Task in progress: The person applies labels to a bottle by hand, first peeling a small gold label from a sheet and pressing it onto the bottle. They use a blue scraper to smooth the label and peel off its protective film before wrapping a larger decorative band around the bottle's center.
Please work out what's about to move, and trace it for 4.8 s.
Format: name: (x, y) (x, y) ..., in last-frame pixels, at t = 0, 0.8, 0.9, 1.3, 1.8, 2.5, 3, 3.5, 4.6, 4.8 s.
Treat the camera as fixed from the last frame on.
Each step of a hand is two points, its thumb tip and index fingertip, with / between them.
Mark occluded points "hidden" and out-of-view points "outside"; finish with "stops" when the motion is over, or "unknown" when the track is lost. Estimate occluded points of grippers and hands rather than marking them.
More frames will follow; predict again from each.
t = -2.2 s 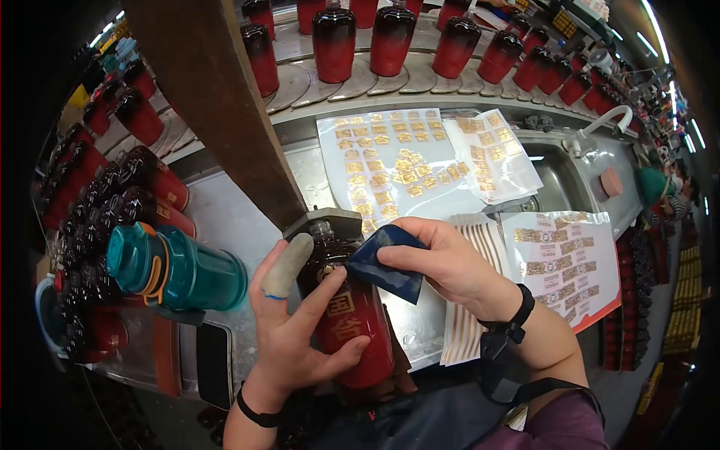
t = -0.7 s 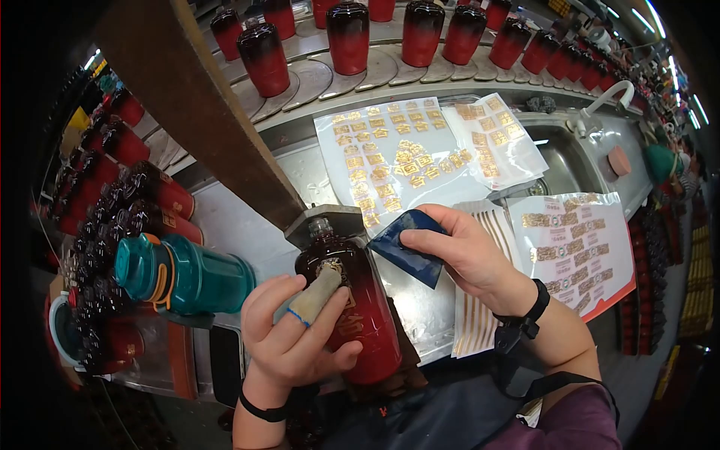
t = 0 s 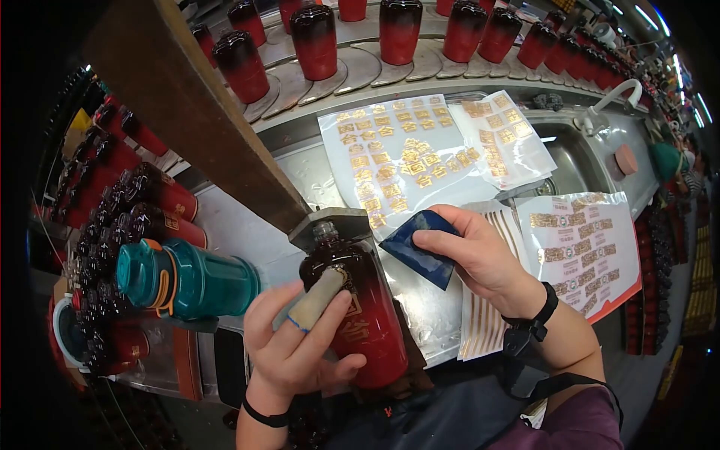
red and black glass bottle: (356, 313) (347, 313) (345, 313) (338, 317) (331, 318) (343, 312) (344, 302) (345, 303) (350, 301) (351, 301)
blue scraper: (422, 247) (429, 250) (429, 252) (427, 256) (429, 258) (435, 259) (436, 254) (418, 255) (389, 257) (391, 257)
left hand: (370, 348)/(346, 299) (366, 353)/(348, 300) (364, 370)/(352, 323) (349, 348)/(326, 299) (348, 359)/(332, 317) (365, 344)/(356, 293) (342, 372)/(348, 338) (336, 364)/(328, 323) (370, 337)/(340, 278) (370, 336)/(337, 277)
right hand: (417, 233)/(405, 226) (421, 238)/(411, 227) (422, 239)/(412, 228) (422, 245)/(411, 231) (425, 245)/(415, 233) (432, 247)/(421, 233) (432, 246)/(421, 232) (413, 247)/(404, 235) (381, 257)/(372, 244) (383, 255)/(374, 242)

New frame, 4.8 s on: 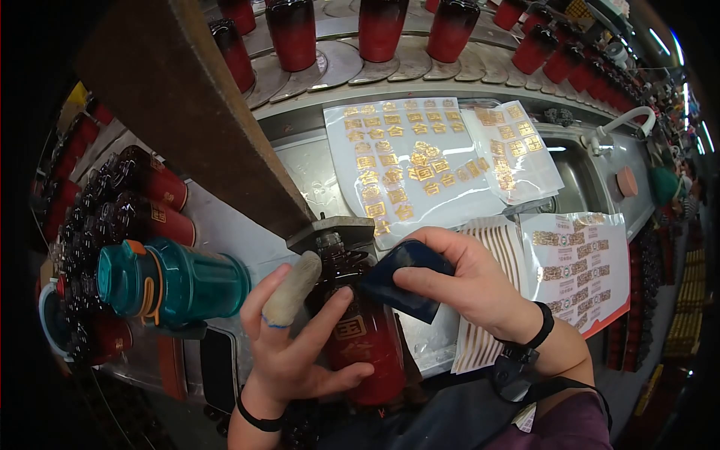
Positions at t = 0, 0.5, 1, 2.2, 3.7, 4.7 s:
red and black glass bottle: (358, 324) (358, 325) (357, 326) (356, 327) (344, 331) (294, 339)
blue scraper: (405, 280) (402, 280) (405, 277) (423, 274) (341, 315) (311, 380)
left hand: (375, 360)/(343, 298) (379, 358)/(345, 298) (368, 363)/(335, 315) (377, 375)/(370, 338) (374, 413)/(297, 317) (332, 408)/(243, 317)
right hand: (398, 279)/(386, 261) (395, 277)/(382, 261) (396, 275)/(385, 261) (417, 267)/(408, 257) (356, 333)/(324, 312) (320, 398)/(307, 375)

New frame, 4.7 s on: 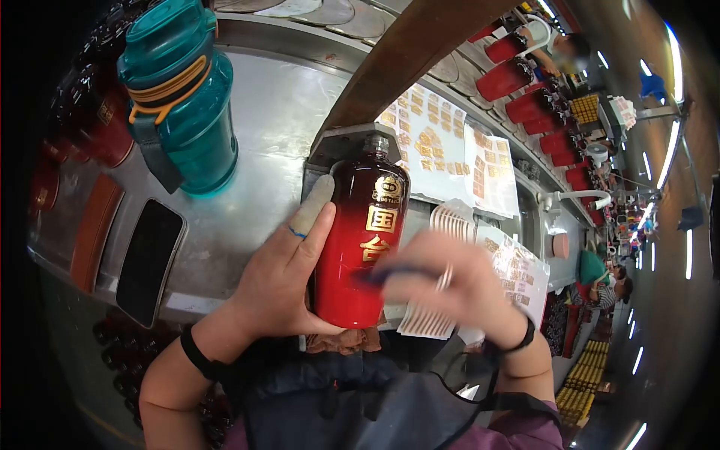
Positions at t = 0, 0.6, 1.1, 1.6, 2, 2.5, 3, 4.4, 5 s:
red and black glass bottle: (360, 240) (363, 240) (372, 245) (373, 245) (374, 242) (375, 241) (371, 212) (382, 243) (381, 248)
blue scraper: (388, 274) (382, 269) (402, 253) (397, 255) (394, 259) (427, 236) (483, 203) hidden hidden
gold decorative band label: (541, 285) (541, 285) (541, 285) (541, 285) (541, 285) (541, 285) (541, 285) (541, 285) (531, 356)
left hand: (346, 319)/(334, 204) (349, 321)/(336, 211) (359, 327)/(346, 216) (358, 324)/(351, 219) (363, 326)/(353, 218) (364, 323)/(354, 212) (353, 284)/(353, 194) (346, 301)/(322, 247) (326, 309)/(311, 257)
right hand: (390, 292)/(386, 269) (412, 297)/(388, 266) (427, 285)/(411, 246) (427, 282)/(408, 244) (421, 281)/(406, 251) (421, 243)/(419, 220) (484, 200)/(489, 179) (492, 334)/(491, 332) (475, 350)/(481, 343)

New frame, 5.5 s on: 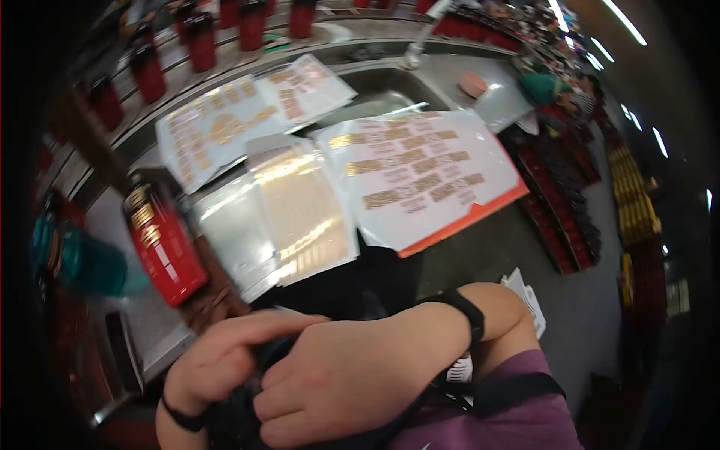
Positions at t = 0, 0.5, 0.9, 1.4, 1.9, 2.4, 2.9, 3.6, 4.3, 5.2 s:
gold decorative band label: (365, 283) (251, 369) (246, 351) (219, 326) (176, 275) (171, 270) stops
left hand: (251, 357)/(310, 331) (227, 384)/(228, 374) (241, 368)/(229, 359) (200, 341)/(188, 340) (157, 288)/(156, 295) (151, 288)/(150, 291) (149, 282)/(151, 287) (147, 279)/(149, 285) (149, 281)/(150, 286) (167, 270)/(133, 241)
right hand: (310, 430)/(298, 426) (284, 310)/(247, 284) (257, 370)/(222, 332) (246, 323)/(245, 314) (187, 267)/(194, 265) (181, 256)/(188, 257) stops

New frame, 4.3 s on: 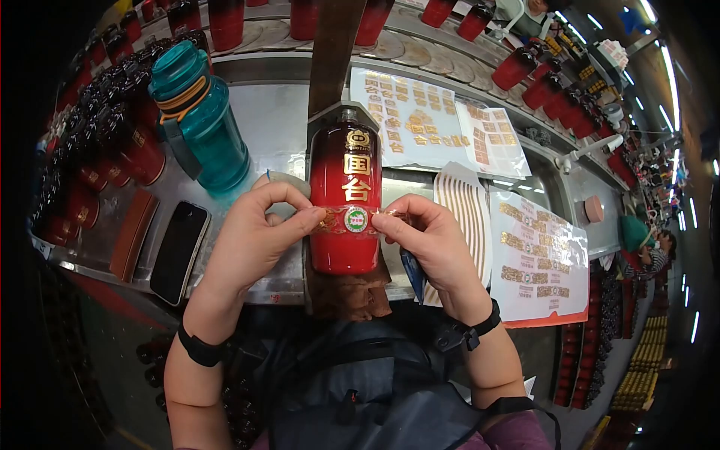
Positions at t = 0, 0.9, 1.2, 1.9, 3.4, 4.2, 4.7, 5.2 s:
left hand: (317, 213)/(309, 218) (353, 219)/(312, 162) (349, 220)/(321, 164) (339, 213)/(332, 172) (348, 221)/(325, 163) (341, 211)/(329, 164) (353, 214)/(332, 163) (356, 213)/(336, 166)

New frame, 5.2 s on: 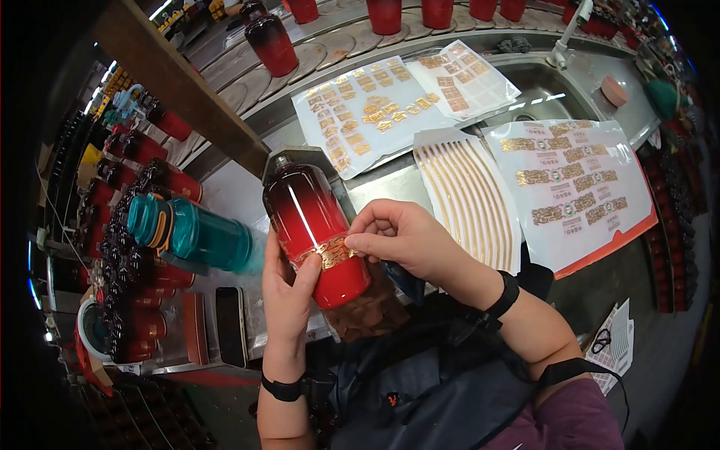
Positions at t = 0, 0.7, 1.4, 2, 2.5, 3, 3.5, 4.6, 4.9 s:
blue scraper: (405, 280) (409, 287) (410, 289) (409, 285) (411, 290) (407, 285) (406, 282) (422, 276) (419, 371)
right hand: (349, 241)/(353, 241) (352, 244)/(354, 243) (350, 247)/(353, 246) (352, 243)/(355, 243) (349, 247)/(352, 247) (351, 244)/(354, 241) (350, 242)/(354, 242) (391, 224)/(380, 248) (397, 342)/(395, 353)

